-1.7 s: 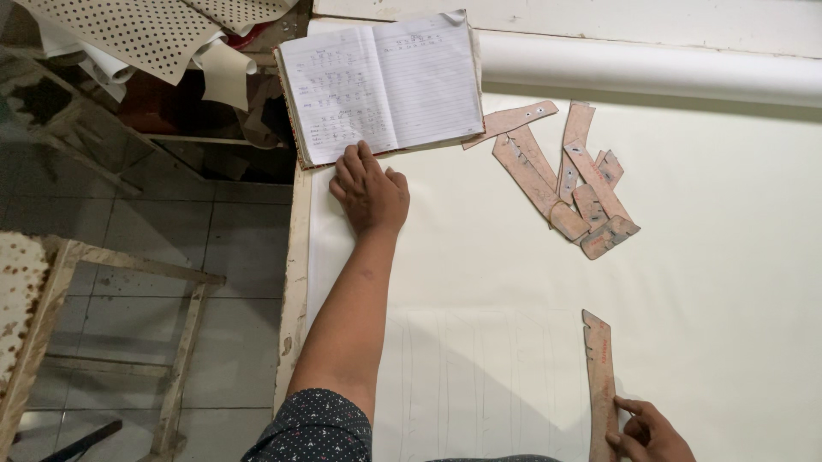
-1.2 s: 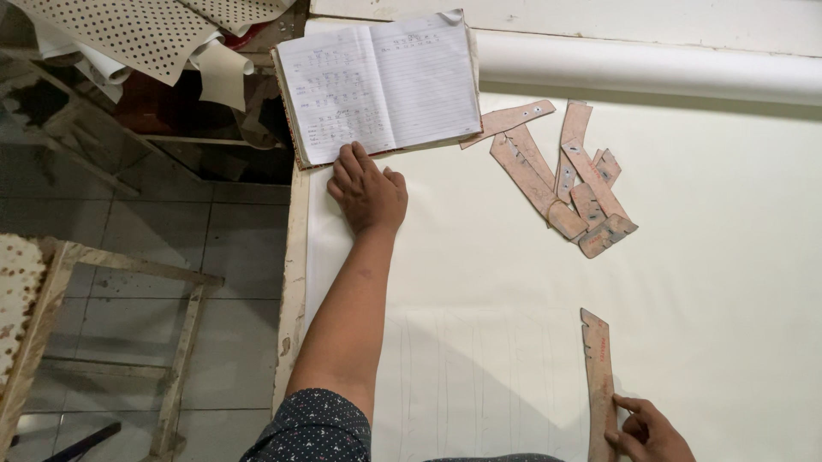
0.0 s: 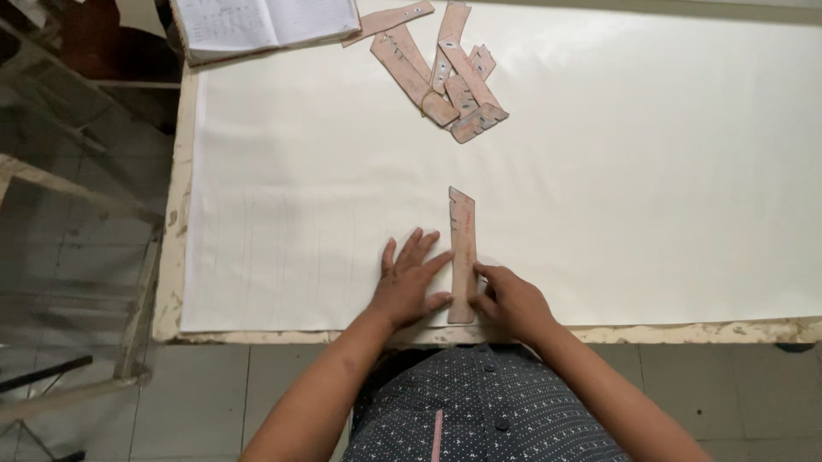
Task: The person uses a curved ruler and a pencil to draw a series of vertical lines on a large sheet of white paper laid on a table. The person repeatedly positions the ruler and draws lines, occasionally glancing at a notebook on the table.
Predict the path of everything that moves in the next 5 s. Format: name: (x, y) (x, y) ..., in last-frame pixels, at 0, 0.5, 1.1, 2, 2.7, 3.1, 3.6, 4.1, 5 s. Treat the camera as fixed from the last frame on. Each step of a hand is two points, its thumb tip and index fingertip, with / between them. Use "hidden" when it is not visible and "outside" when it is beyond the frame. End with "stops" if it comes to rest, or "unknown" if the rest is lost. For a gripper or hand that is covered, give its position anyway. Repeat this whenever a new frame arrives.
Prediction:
thin small pencil: hidden hidden hidden hidden (473, 255) (445, 269) (452, 222) (454, 212) (453, 188)
left hand: (452, 301)/(452, 254) (455, 303)/(454, 256) (451, 296)/(454, 257) (452, 301)/(452, 259) (464, 314)/(460, 279) (467, 318)/(458, 274) (469, 311)/(465, 291) (465, 308)/(466, 293) (461, 310)/(466, 289)
right hand: (473, 297)/(476, 267) (480, 308)/(477, 268) (477, 307)/(475, 267) (477, 309)/(476, 269) (475, 263)/(474, 256) (442, 271)/(449, 270) (455, 226)/(457, 224) (457, 217)/(457, 213) (452, 191)/(453, 186)

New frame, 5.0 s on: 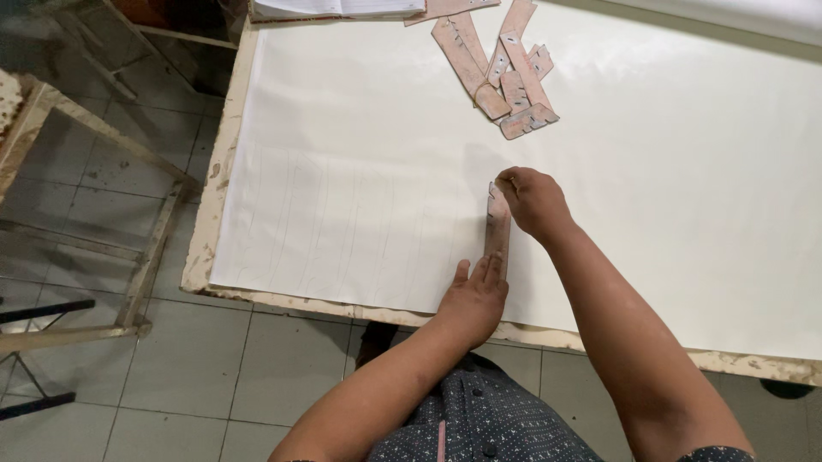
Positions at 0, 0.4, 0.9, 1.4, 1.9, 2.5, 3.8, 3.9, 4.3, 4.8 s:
curved pinkish-brown notched ruler template: (497, 246) (497, 246) (497, 249) (497, 250) (499, 251) (499, 253) (552, 312) (539, 300) (531, 256) (531, 254)
thin small pencil: (501, 181) (500, 181) (508, 184) (525, 201) (509, 320) (484, 318) hidden hidden hidden hidden
left hand: (489, 303)/(496, 283) (490, 301)/(498, 279) (490, 298)/(499, 272) (494, 294)/(502, 268) (482, 299)/(497, 270) (480, 288)/(489, 279) (519, 286)/(531, 278) (514, 273)/(529, 254) (511, 299)/(517, 252) (512, 298)/(519, 251)
right hand: (500, 183)/(501, 179) (499, 180)/(501, 180) (509, 182)/(511, 180) (527, 203)/(527, 199) (513, 326)/(512, 322) (487, 326)/(485, 321) (588, 307)/(563, 320) (569, 328)/(558, 325) (534, 293)/(540, 281) (535, 311)/(541, 276)

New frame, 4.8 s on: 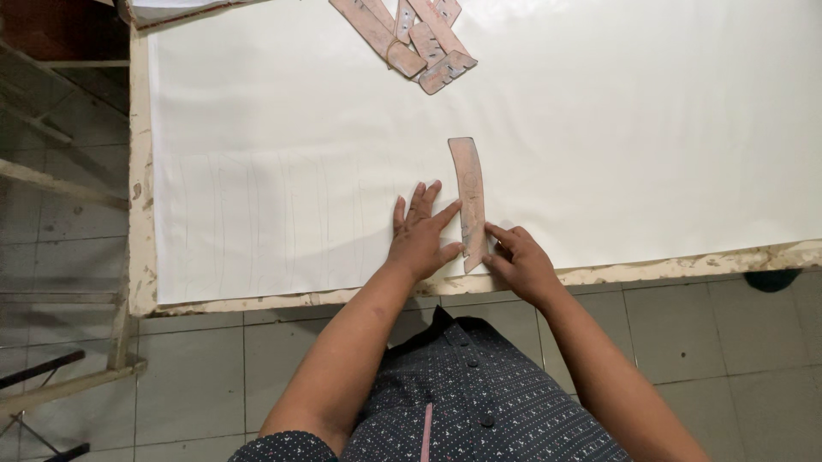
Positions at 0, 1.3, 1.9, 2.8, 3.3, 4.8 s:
thin small pencil: hidden hidden hidden (457, 202) (450, 131) (496, 257)
left hand: (461, 251)/(460, 204) (461, 252)/(460, 205) (462, 248)/(471, 232) (480, 252)/(475, 230) (470, 247)/(471, 231) (467, 248)/(471, 234)
right hand: (486, 259)/(487, 224) (484, 260)/(486, 225) (485, 259)/(487, 226) (457, 201)/(463, 202) (451, 132)/(453, 129) (501, 261)/(503, 257)

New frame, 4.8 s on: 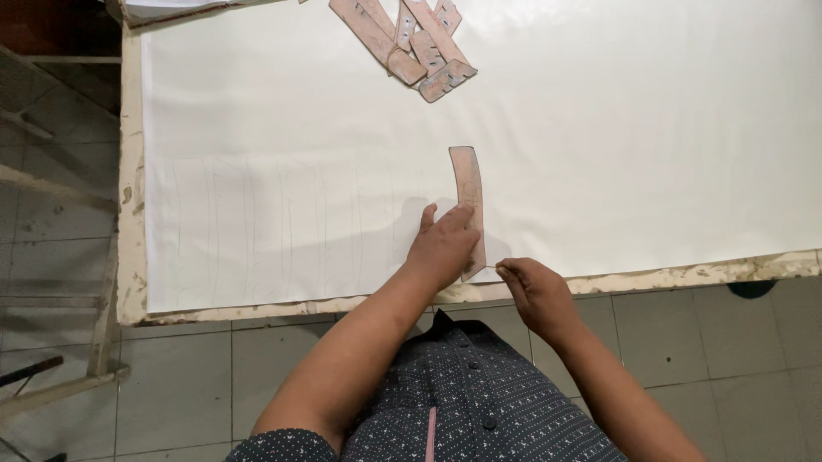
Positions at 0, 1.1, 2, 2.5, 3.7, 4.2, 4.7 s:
curved pinkish-brown notched ruler template: (471, 212) (472, 213) (472, 212) (472, 213) (506, 214) stops
thin small pencil: (496, 267) (474, 257) (472, 233) hidden hidden hidden hidden
left hand: (466, 258)/(470, 243) (460, 238)/(466, 244) (454, 226)/(466, 229) (467, 246)/(457, 226) (497, 252)/(494, 209) stops
right hand: (501, 271)/(503, 267) (477, 262)/(478, 259) (474, 237)/(475, 231) (503, 253)/(490, 257) (519, 253)/(521, 238) stops

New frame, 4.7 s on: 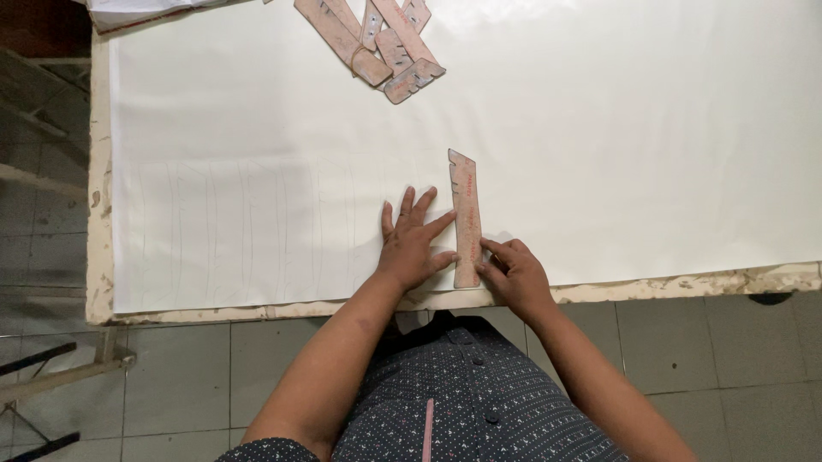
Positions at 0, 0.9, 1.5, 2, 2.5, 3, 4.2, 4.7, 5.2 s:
thin small pencil: hidden hidden (451, 222) (462, 180) (455, 165) (455, 151) (487, 247) (483, 286) (461, 280)
left hand: (457, 261)/(454, 215) (458, 260)/(470, 242) (470, 266)/(463, 234) (468, 263)/(468, 244) (467, 262)/(470, 240) (468, 255)/(471, 238) (461, 268)/(470, 234) (460, 267)/(466, 233) (459, 234)/(463, 239)
right hand: (479, 266)/(483, 242) (481, 267)/(482, 242) (449, 222)/(456, 221) (461, 183)/(464, 183) (458, 171)/(459, 169) (457, 155)/(460, 153) (488, 251)/(493, 246) (486, 295)/(487, 290) (462, 284)/(463, 277)

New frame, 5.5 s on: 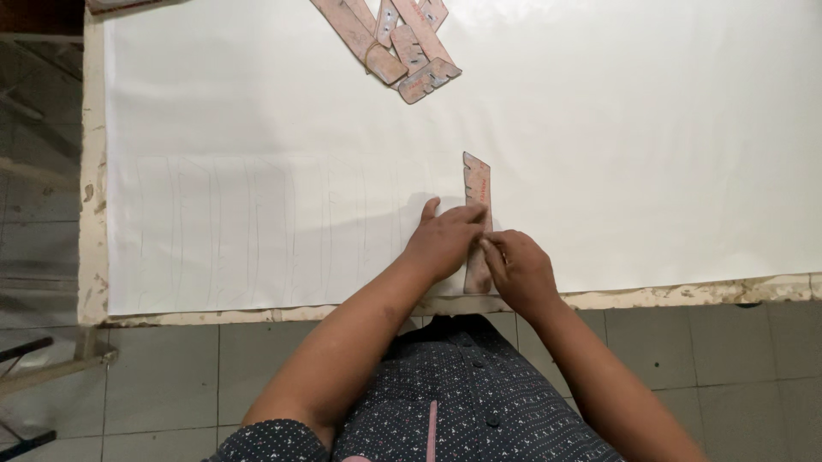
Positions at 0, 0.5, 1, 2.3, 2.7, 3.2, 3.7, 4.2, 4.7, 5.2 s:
curved pinkish-brown notched ruler template: (479, 225) (509, 219) (528, 222) (514, 222) (514, 221) (515, 222) (515, 222) (513, 219) stops
thin small pencil: (483, 236) hidden hidden hidden hidden hidden hidden (521, 215) (503, 229) (501, 226)
left hand: (470, 237)/(483, 230) (492, 264)/(487, 255) (499, 251)/(500, 194) (501, 277)/(501, 211) (501, 277)/(500, 214) (501, 277)/(502, 214) (502, 275)/(505, 225) (516, 277)/(511, 238) (515, 276)/(512, 254) (508, 276)/(509, 248)
right hand: (487, 244)/(488, 240) (516, 272)/(499, 280) (541, 267)/(542, 260) (520, 274)/(526, 251) (519, 276)/(527, 250) (520, 274)/(527, 248) (519, 274)/(526, 251) (529, 220)/(528, 218) (505, 227)/(508, 231) (500, 224)/(506, 228)

